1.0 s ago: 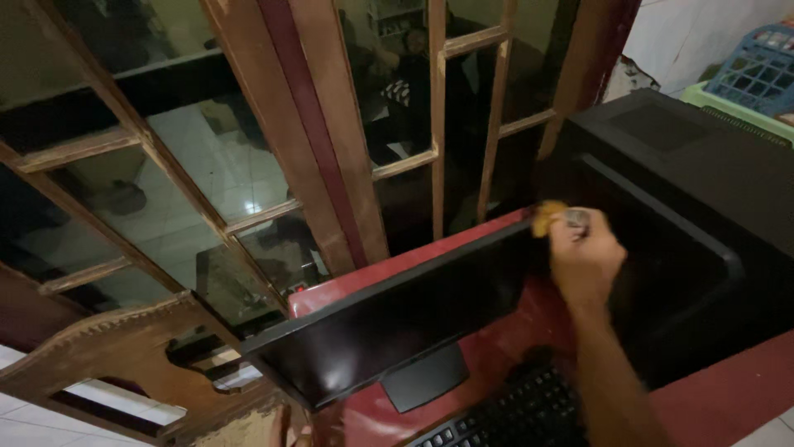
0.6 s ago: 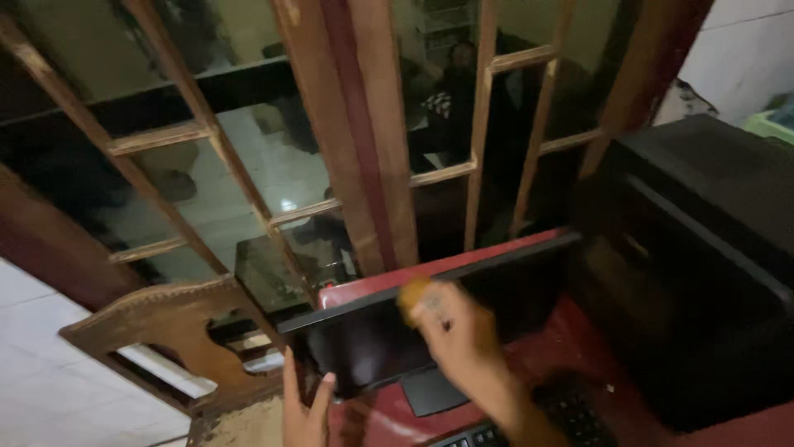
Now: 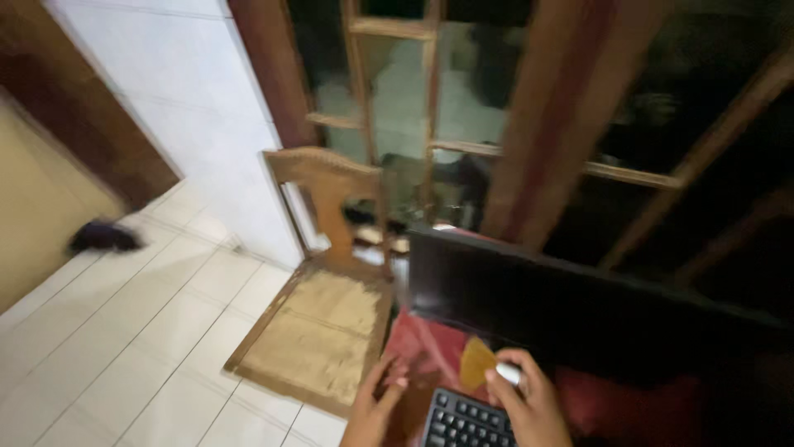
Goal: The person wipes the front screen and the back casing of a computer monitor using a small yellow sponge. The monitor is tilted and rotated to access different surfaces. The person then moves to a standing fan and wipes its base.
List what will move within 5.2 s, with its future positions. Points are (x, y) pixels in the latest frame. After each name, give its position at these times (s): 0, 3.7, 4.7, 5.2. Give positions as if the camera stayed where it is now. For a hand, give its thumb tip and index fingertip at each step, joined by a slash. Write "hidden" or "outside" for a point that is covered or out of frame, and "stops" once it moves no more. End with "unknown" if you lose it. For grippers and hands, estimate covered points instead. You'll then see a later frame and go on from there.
left hand: (401, 379)/(393, 354) outside outside outside
right hand: (492, 373)/(496, 364) outside outside outside

